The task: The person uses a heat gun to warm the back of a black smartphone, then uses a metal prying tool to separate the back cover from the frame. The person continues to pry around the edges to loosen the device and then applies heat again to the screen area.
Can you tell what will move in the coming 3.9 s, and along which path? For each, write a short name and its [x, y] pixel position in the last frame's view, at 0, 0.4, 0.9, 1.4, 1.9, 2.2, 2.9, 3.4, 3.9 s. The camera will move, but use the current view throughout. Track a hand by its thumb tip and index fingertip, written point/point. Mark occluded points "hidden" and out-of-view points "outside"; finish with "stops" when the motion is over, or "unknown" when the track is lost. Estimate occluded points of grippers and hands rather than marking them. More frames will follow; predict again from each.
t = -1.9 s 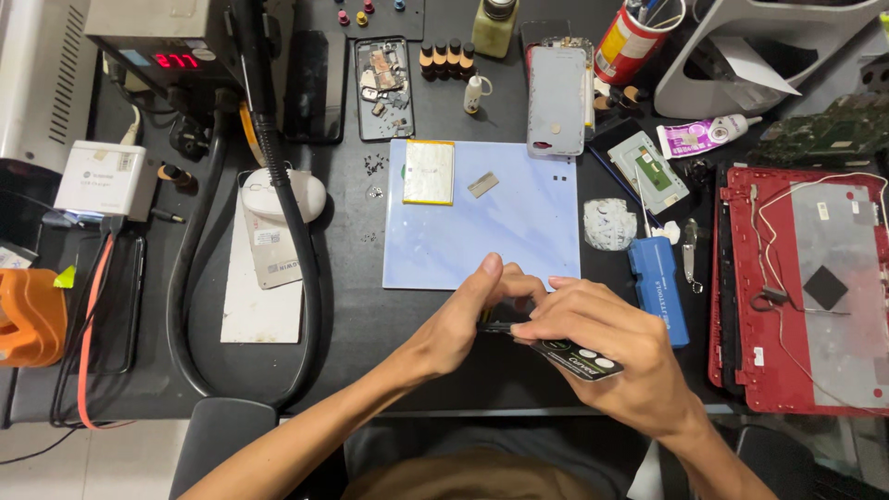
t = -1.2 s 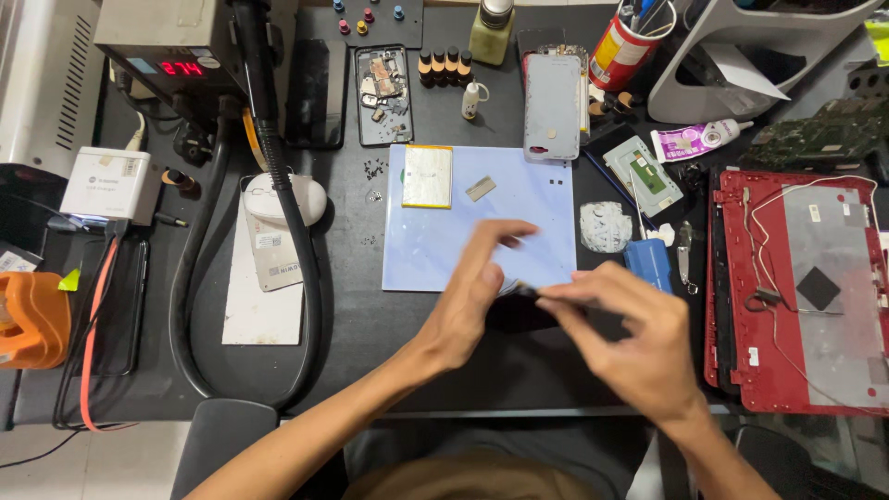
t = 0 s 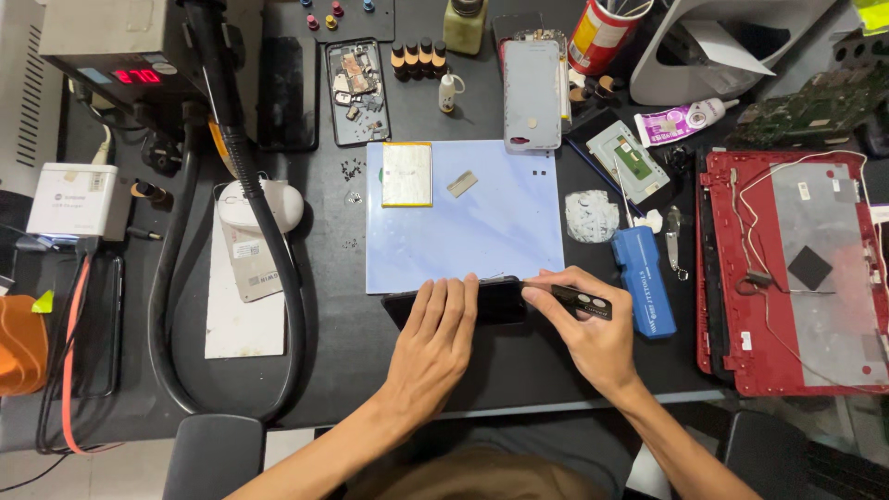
black smartphone: [456, 304] [456, 307] [455, 305] [461, 309] [468, 299] [451, 279] [443, 298] [448, 298] [449, 344]
flat metal prying tool with black label: [569, 297] [568, 300] [564, 308] [555, 315] [559, 314] [549, 322] [513, 336] [509, 335] [527, 454]
left hand: [456, 329]/[466, 276] [455, 330]/[469, 279] [465, 328]/[483, 286] [471, 333]/[493, 293] [458, 306]/[464, 265] [441, 294]/[384, 217] [439, 289]/[409, 255] [445, 294]/[414, 255] [436, 386]/[391, 309]
right hand: [532, 294]/[530, 284] [529, 299]/[528, 289] [534, 306]/[531, 294] [529, 320]/[523, 307] [528, 312]/[528, 301] [518, 312]/[520, 303] [480, 323]/[482, 311] [478, 324]/[480, 311] [496, 399]/[494, 404]

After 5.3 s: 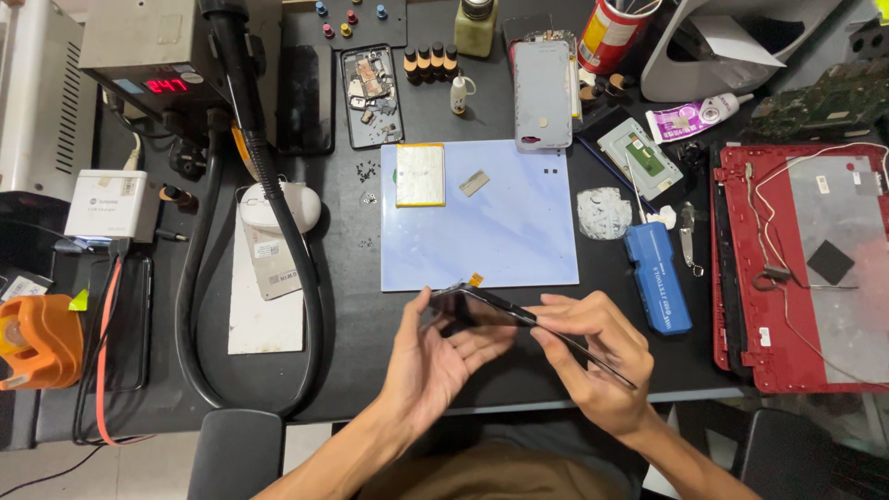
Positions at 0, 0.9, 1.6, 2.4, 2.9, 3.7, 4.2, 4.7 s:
black smartphone: [479, 308] [522, 279] [525, 276] [525, 278] [521, 276] [517, 279] [519, 280] [519, 288]
flat metal prying tool with black label: [588, 356] [618, 312] [612, 320] [607, 321] [608, 321] [595, 330] [605, 327] [618, 331]
left hand: [425, 288]/[480, 303] [502, 322]/[519, 274] [515, 313]/[547, 271] [515, 311]/[544, 279] [512, 310]/[542, 278] [512, 312]/[539, 283] [509, 315]/[536, 286] [488, 316]/[520, 289]
right hand: [538, 333]/[546, 324] [573, 288]/[580, 280] [573, 299]/[578, 288] [568, 304]/[576, 294] [565, 304]/[571, 295] [564, 312]/[566, 294] stops

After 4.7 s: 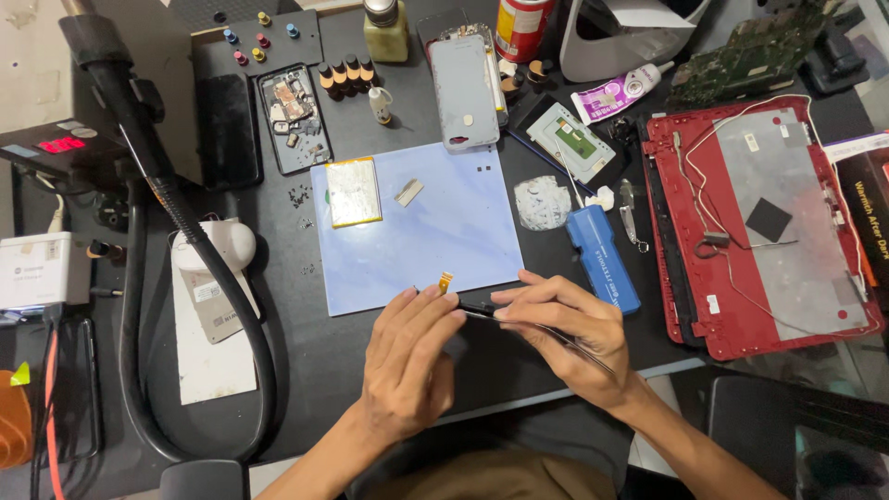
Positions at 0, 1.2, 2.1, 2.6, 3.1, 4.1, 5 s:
flat metal prying tool with black label: [558, 337] [538, 350] [540, 354] [530, 342] [532, 340] [538, 266] [538, 266]
left hand: [431, 340]/[454, 310] [457, 352]/[467, 321] [465, 343]/[467, 310] [468, 341]/[468, 310] [473, 332]/[474, 305] [486, 333]/[467, 323] [505, 343]/[494, 327]
right hand: [510, 326]/[505, 313] [505, 337]/[510, 323] [505, 337]/[508, 326] [503, 333]/[501, 315] [506, 333]/[502, 313] [534, 307]/[602, 221] [517, 353]/[517, 330]

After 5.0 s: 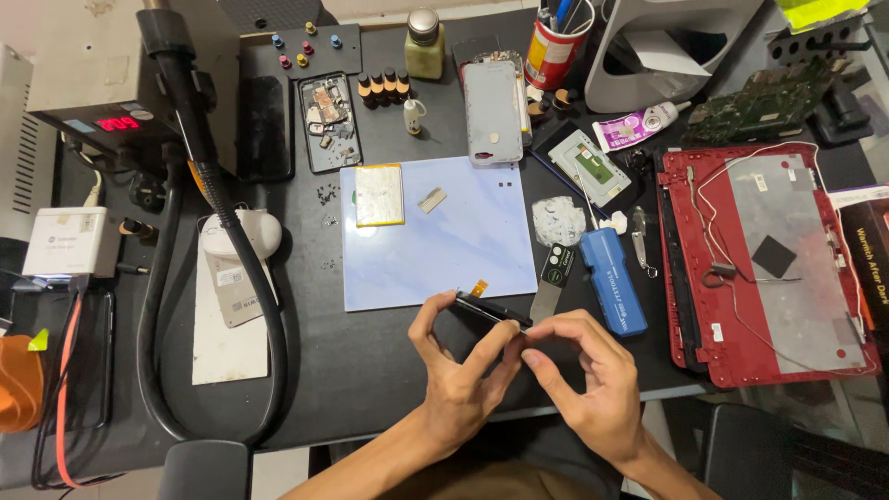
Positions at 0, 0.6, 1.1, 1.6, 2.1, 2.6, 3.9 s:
black smartphone: [486, 317] [516, 299] [476, 317] [446, 328] [445, 324] stops
left hand: [517, 347]/[511, 328] [549, 336]/[554, 311] [512, 360]/[551, 335] [475, 361]/[508, 316] [475, 358]/[494, 315] stops
right hand: [530, 356]/[532, 334] [558, 355]/[585, 297] [540, 378]/[537, 290] [493, 370]/[489, 287] [493, 364]/[491, 293] stops

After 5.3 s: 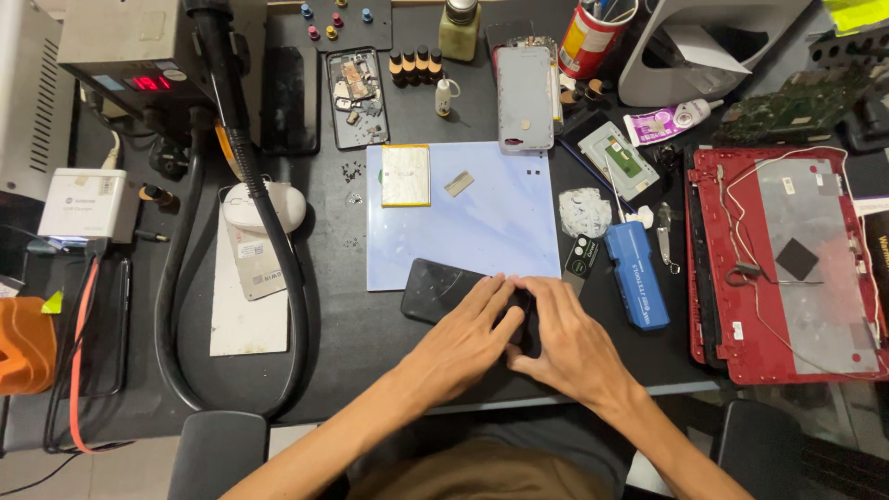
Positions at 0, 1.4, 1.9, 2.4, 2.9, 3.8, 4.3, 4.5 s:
black smartphone: [469, 301] [480, 284] [481, 309] [479, 310] [460, 262] [436, 258] [451, 259] [452, 265]
black heat gun with hose: [222, 62] [222, 62] [222, 62] [222, 62] [222, 62] outside [233, 3] outside
left hand: [492, 343]/[513, 306] [511, 357]/[492, 274] [501, 369]/[483, 286] [501, 362]/[479, 284] [385, 259]/[393, 279] [121, 39]/outside [241, 16]/outside [178, 16]/outside
right hand: [510, 351]/[523, 281] [514, 372]/[502, 313] [513, 375]/[514, 302] [513, 372]/[514, 297] [496, 318]/[509, 249] [468, 308]/[484, 240] [488, 309]/[500, 241] [495, 311]/[505, 244]

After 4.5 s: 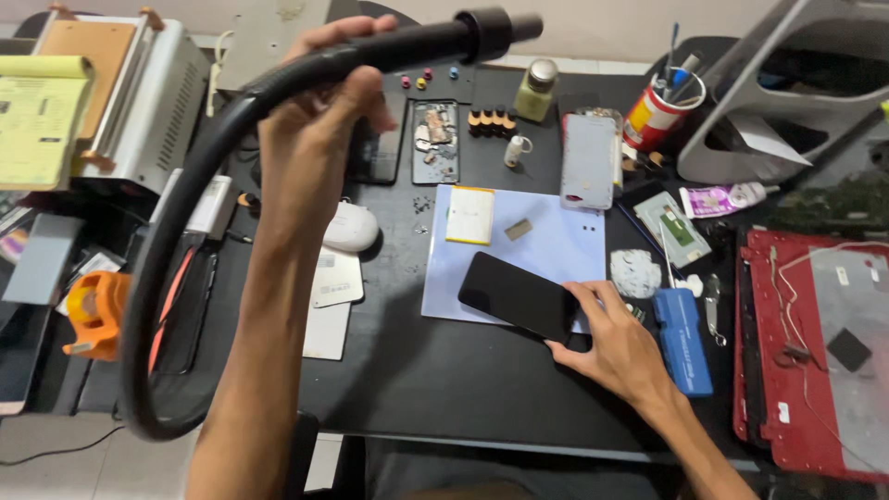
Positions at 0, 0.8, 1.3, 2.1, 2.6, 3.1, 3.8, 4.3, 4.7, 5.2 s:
black heat gun with hose: [417, 46] [542, 216] [516, 219] [496, 244] [529, 268] [469, 227] [501, 207] [529, 216] [503, 209] [469, 200]
left hand: [377, 70]/[370, 23] [548, 215]/[551, 211] [518, 207]/[537, 199] [490, 229]/[514, 243] [528, 255]/[549, 267] [452, 193]/[485, 214] [487, 178]/[515, 189] [520, 188]/[547, 200] [489, 180]/[518, 192] [449, 171]/[483, 179]

